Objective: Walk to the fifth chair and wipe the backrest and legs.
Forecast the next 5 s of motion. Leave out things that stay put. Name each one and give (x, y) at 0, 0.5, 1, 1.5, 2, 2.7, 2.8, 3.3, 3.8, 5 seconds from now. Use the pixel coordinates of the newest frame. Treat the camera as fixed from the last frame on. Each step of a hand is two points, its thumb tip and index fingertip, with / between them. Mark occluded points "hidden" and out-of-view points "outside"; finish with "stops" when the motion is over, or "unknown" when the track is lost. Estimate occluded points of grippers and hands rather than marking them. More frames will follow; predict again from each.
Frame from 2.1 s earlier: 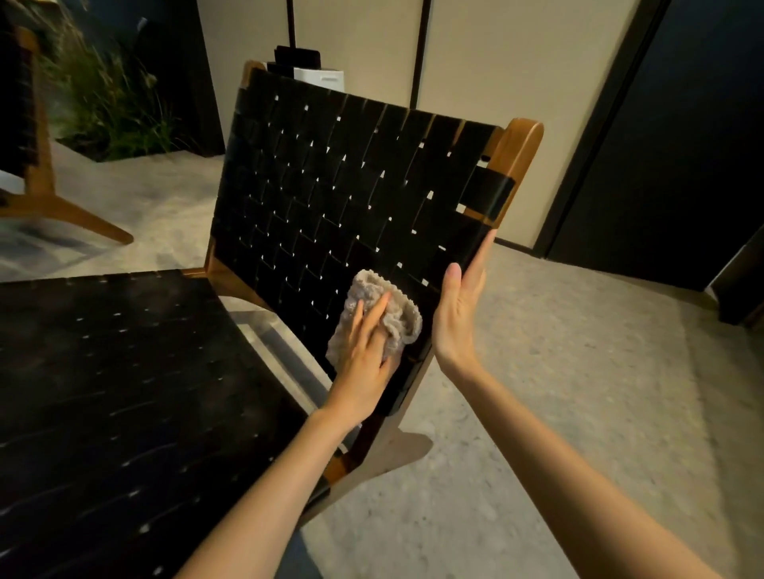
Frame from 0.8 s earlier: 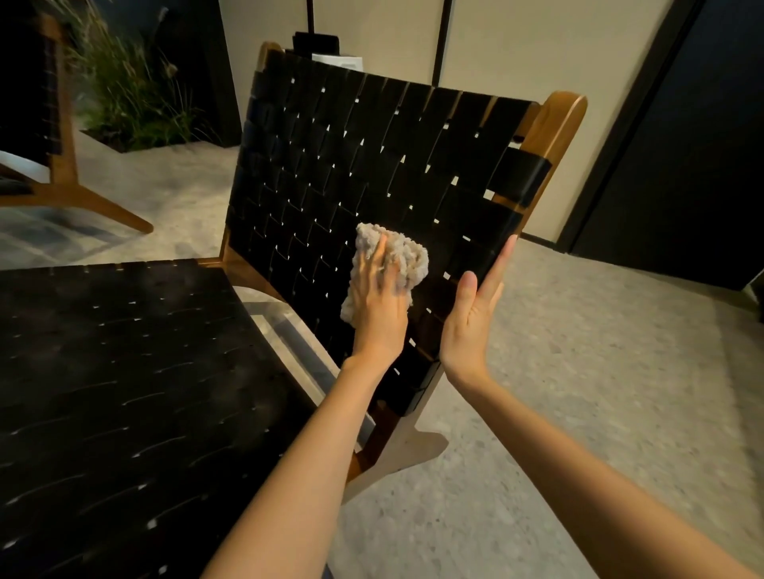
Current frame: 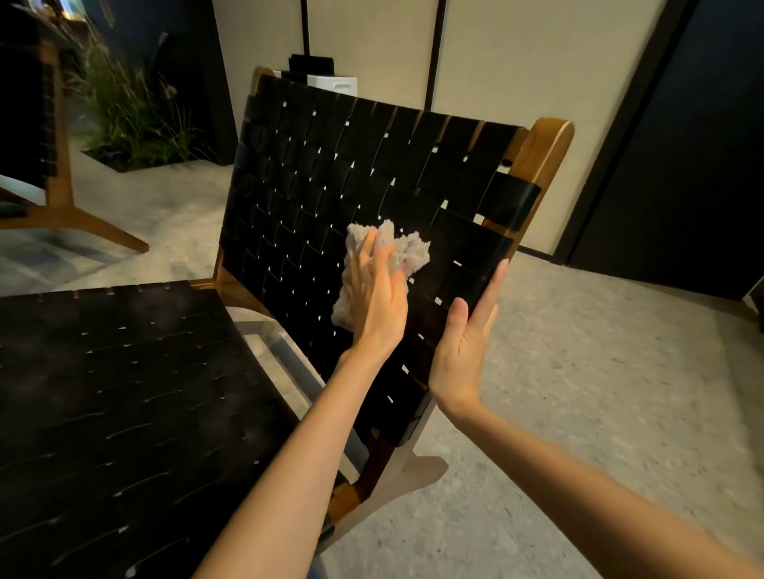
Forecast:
grey fluffy cleaning cloth: (380, 269) (345, 250) (316, 327) (417, 167) (378, 354) (500, 298) (511, 237) (479, 237) (393, 420) outside
left hand: (401, 257)/(381, 231) (354, 239)/(333, 216) (320, 316)/(299, 301) (447, 160)/(426, 123) (390, 353)/(376, 313) (487, 253)/(491, 247) (495, 187)/(492, 195) (464, 203)/(461, 195) (375, 398)/(375, 398) (408, 567)/(400, 551)
right hand: (461, 296)/(504, 265) (457, 297)/(501, 264) (460, 302)/(501, 272) (459, 296)/(499, 262) (456, 310)/(501, 264) (537, 258)/(554, 236) (552, 192)/(574, 151) (499, 192)/(494, 172) (391, 382)/(407, 411) (420, 573)/(429, 575)

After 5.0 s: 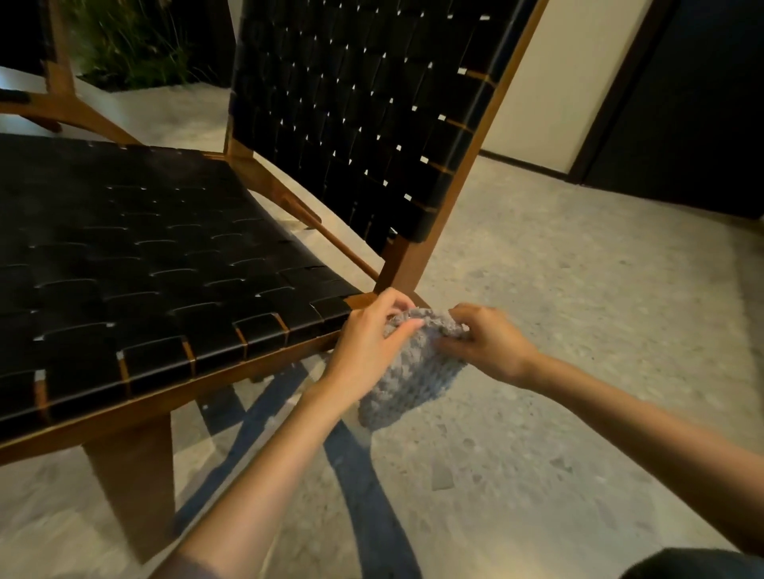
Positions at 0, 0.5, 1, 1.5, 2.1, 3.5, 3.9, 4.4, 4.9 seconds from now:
grey fluffy cleaning cloth: (412, 362) (434, 368) (432, 318) (431, 324) (437, 332) (210, 399) outside (114, 458) (140, 455)
left hand: (423, 320)/(416, 310) (424, 342)/(418, 346) (423, 337)/(399, 331) (425, 330)/(407, 325) (431, 339)/(417, 337) (162, 421)/(154, 463) outside (85, 448)/(16, 456) (123, 454)/(86, 429)
right hand: (432, 338)/(441, 340) (440, 332)/(439, 316) (442, 279)/(442, 274) (437, 307)/(422, 297) (440, 314)/(438, 307) (181, 366)/(167, 352) (54, 439)/(48, 425) (159, 426)/(159, 423) (155, 445)/(159, 446)

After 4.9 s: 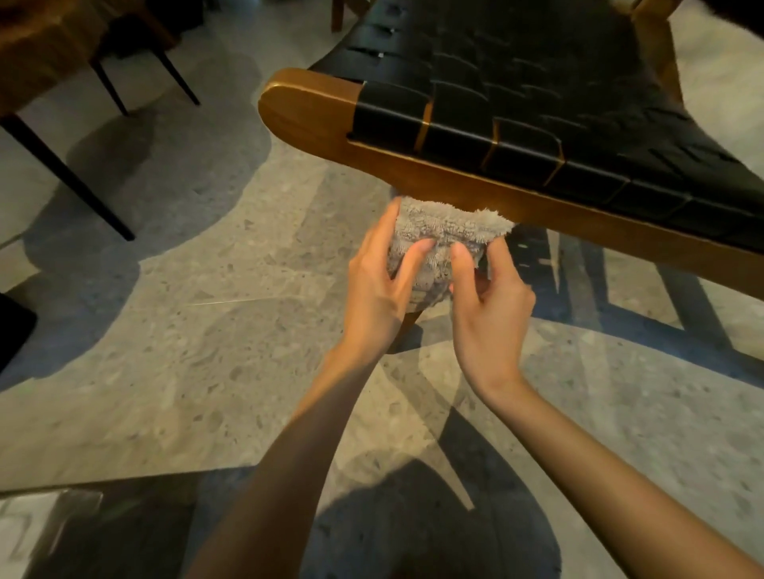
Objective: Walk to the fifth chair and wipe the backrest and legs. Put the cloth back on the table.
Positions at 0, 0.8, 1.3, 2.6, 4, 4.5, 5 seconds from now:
grey fluffy cleaning cloth: (439, 248) (392, 336) (410, 300) (390, 337) (473, 344) hidden hidden
left hand: (428, 238)/(413, 201) (383, 336)/(379, 310) (397, 304)/(368, 266) (383, 342)/(381, 321) (453, 337)/(448, 317) unknown
right hand: (459, 245)/(459, 249) (397, 340)/(398, 341) (416, 306)/(418, 299) (402, 338)/(399, 325) (505, 336)/(507, 354) unknown

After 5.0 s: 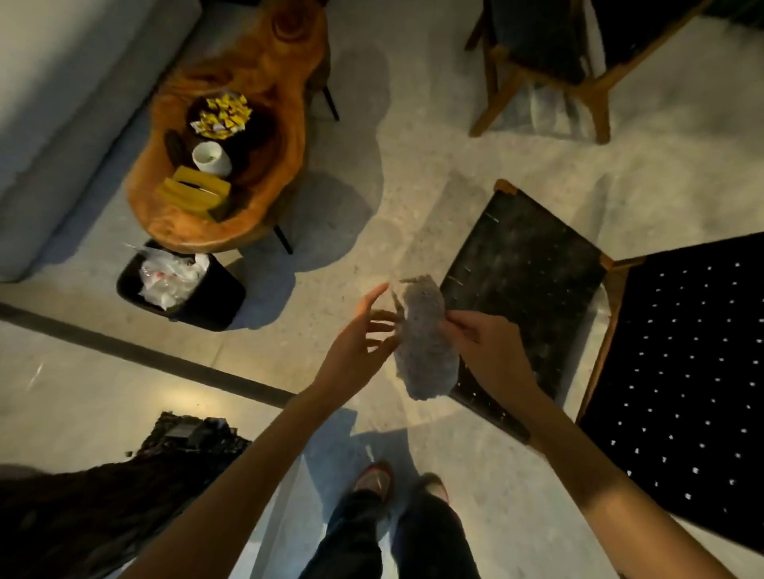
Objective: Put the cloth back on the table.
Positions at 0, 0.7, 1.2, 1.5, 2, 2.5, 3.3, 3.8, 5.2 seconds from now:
grey fluffy cleaning cloth: (424, 338) (312, 216) (235, 124) (233, 60) outside outside (275, 37) (283, 67) (266, 69)
left hand: (400, 337)/(391, 287) (294, 221)/(296, 210) (229, 96)/(235, 98) (216, 45)/(215, 48) outside outside (262, 55)/(265, 57) (248, 76)/(247, 83) (255, 90)/(250, 91)
right hand: (441, 321)/(436, 316) (325, 199)/(326, 179) (252, 105)/(250, 100) (272, 18)/(264, 21) outside outside (312, 18)/(309, 27) (295, 42)/(295, 47) (262, 74)/(256, 76)

